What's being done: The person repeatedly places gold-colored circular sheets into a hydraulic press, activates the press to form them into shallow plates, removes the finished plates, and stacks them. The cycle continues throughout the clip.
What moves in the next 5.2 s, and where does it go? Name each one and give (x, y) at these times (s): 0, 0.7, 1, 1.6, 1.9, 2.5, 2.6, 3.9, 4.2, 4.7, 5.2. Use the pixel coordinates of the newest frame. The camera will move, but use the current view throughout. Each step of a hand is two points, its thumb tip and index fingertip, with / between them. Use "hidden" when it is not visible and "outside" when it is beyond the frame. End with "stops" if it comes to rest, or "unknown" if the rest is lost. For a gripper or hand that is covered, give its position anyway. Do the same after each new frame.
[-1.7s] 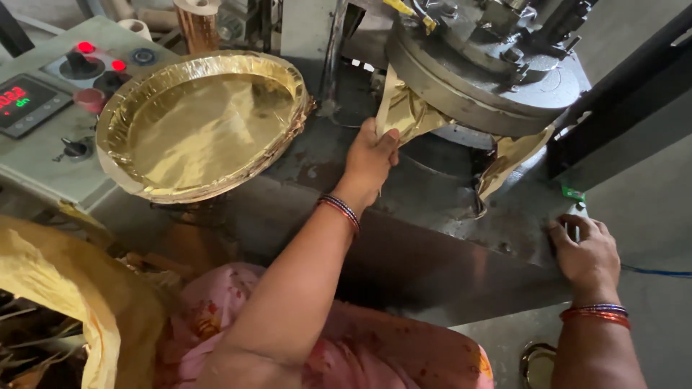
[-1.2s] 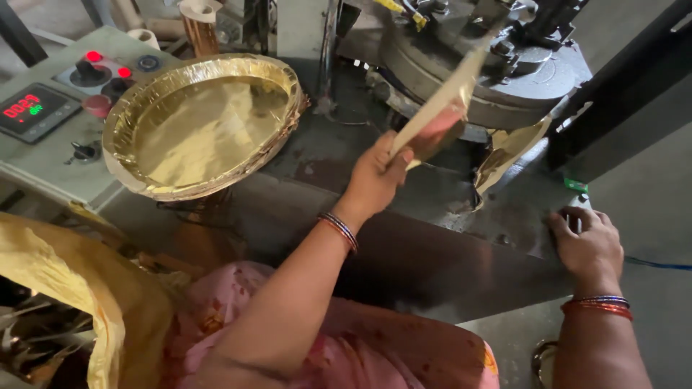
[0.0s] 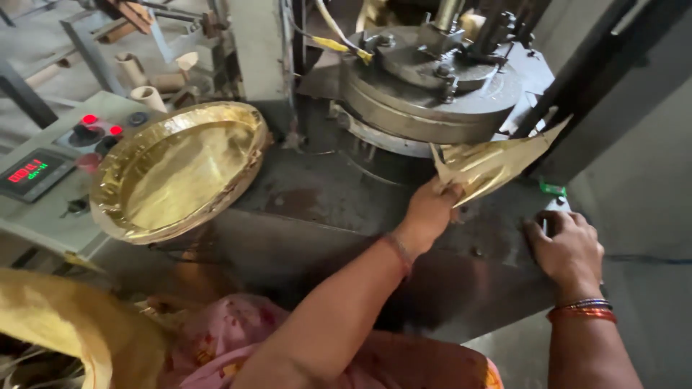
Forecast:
gold foil plate: hidden hidden hidden hidden hidden (416, 125) (416, 125) (337, 276) (17, 152) (170, 176) (171, 184)
left hand: (456, 186)/(462, 184) outside outside (207, 238)/(195, 214) (226, 241)/(212, 216) (259, 244)/(247, 218) (279, 246)/(270, 220) (230, 303)/(232, 283) (35, 238)/(24, 232) (217, 225)/(201, 199) (339, 236)/(339, 213)
right hand: (527, 221)/(541, 215) (536, 220)/(534, 234) (531, 225)/(543, 223) (525, 230)/(540, 226) stops

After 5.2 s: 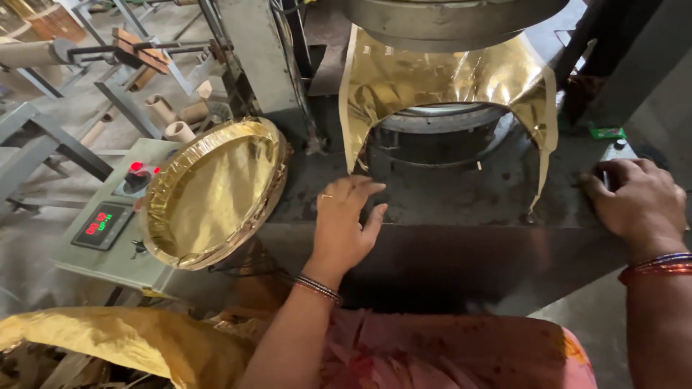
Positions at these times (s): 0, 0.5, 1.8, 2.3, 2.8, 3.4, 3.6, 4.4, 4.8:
left hand: (383, 212)/(380, 189) (387, 223)/(385, 201) (388, 226)/(383, 201) (389, 225)/(384, 200) (389, 224)/(386, 199) (391, 223)/(385, 199) (388, 200)/(375, 177) (384, 132)/(354, 107) (356, 122)/(353, 119)

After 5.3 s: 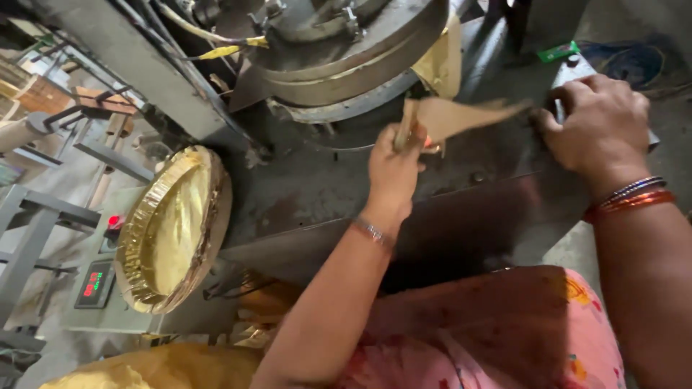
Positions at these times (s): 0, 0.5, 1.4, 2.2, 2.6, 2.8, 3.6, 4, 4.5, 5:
gold foil offcut: (443, 119) (477, 71) hidden hidden hidden hidden hidden hidden hidden hidden
gold foil plate: hidden hidden hidden (347, 52) (347, 52) (347, 52) (326, 73) (349, 275) (360, 256) (358, 244)
gold laminated paper sheet: (355, 76) (355, 76) (355, 76) (355, 76) (355, 76) (355, 76) (355, 76) (355, 76) (354, 60) (385, 57)
left hand: (421, 129)/(420, 131) (454, 97)/(457, 97) outside (190, 271)/(200, 260) (264, 191)/(275, 176) (258, 178)/(281, 160) (271, 164)/(288, 158) (271, 182)/(297, 145) (323, 225)/(326, 183) (319, 216)/(322, 185)
right hand: (537, 112)/(560, 98) (539, 118)/(561, 104) (540, 111)/(562, 97) (540, 112)/(563, 101) (543, 115)/(560, 104) (549, 103)/(561, 103) (411, 83)/(406, 76) (455, 339)/(448, 320) outside (545, 14)/outside

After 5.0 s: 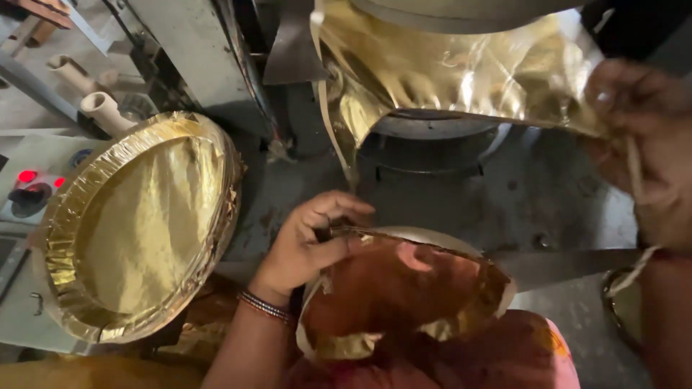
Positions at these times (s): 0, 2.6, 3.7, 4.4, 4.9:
gold foil plate: (400, 292) (680, 322) stops
gold laminated paper sheet: (454, 73) (432, 98) hidden hidden hidden
gold foil offcut: hidden hidden (347, 134) (460, 155) (513, 105)
left hand: (352, 245)/(365, 208) (277, 190)/(281, 180) (354, 155)/(308, 109) (458, 199)/(451, 193) (526, 148)/(495, 141)
right hand: (650, 84)/(654, 68) (591, 322)/(599, 320) (543, 195)/(559, 175) (551, 192)/(568, 177) (550, 195)/(569, 178)

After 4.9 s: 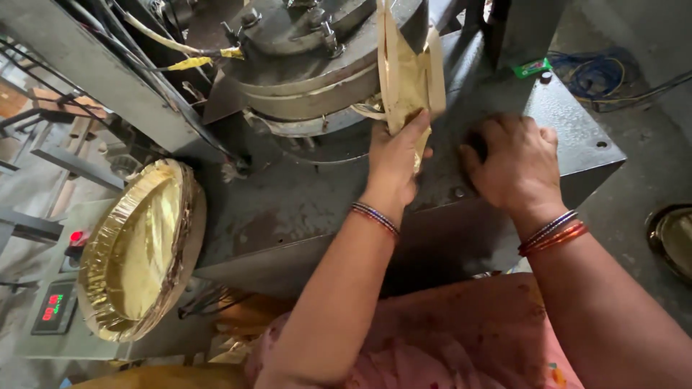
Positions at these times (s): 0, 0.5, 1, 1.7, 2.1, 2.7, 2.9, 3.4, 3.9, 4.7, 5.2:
gold foil offcut: (407, 81) (408, 88) (27, 343) hidden hidden hidden hidden hidden hidden hidden hidden
gold foil plate: hidden hidden hidden (321, 82) (321, 82) (321, 82) (357, 113) (204, 261) (142, 244) stops
left hand: (425, 115)/(408, 115) (429, 115)/(436, 115) (83, 320)/(89, 302) unknown
right hand: (463, 149)/(479, 130) (463, 153)/(478, 134) (461, 149)/(475, 130) (462, 143)/(473, 123) (463, 138)/(483, 118) (464, 143)/(486, 120) (470, 146)/(489, 121) (470, 145)/(498, 126) (474, 143)/(499, 128) (475, 148)/(490, 133) (477, 141)/(495, 124)

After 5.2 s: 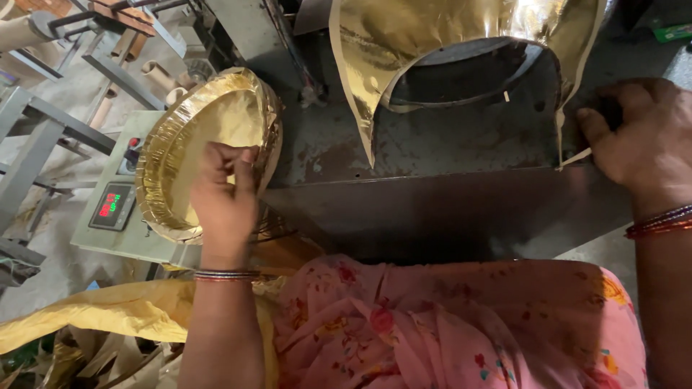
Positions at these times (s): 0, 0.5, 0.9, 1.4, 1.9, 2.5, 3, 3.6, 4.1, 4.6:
gold foil offcut: (363, 81) (363, 81) (363, 81) (372, 52) (369, 58) (382, 66) (453, 69) (550, 51) (388, 83) hidden
left hand: (250, 154)/(245, 157) (345, 182)/(339, 137) (405, 105)/(365, 45) (355, 95)/(352, 86) (361, 105)/(361, 103) (360, 87)/(369, 92) (434, 124)/(432, 119) (536, 75)/(529, 82) (352, 138)/(353, 130) (40, 299)/(60, 286)
right hand: (587, 114)/(613, 99) (590, 114)/(617, 99) (574, 119)/(608, 107) (577, 114)/(610, 100) (584, 120)/(615, 87) (603, 106)/(652, 66) (596, 109)/(639, 73) (598, 106)/(645, 71) (591, 112)/(635, 81) (596, 103)/(635, 72)

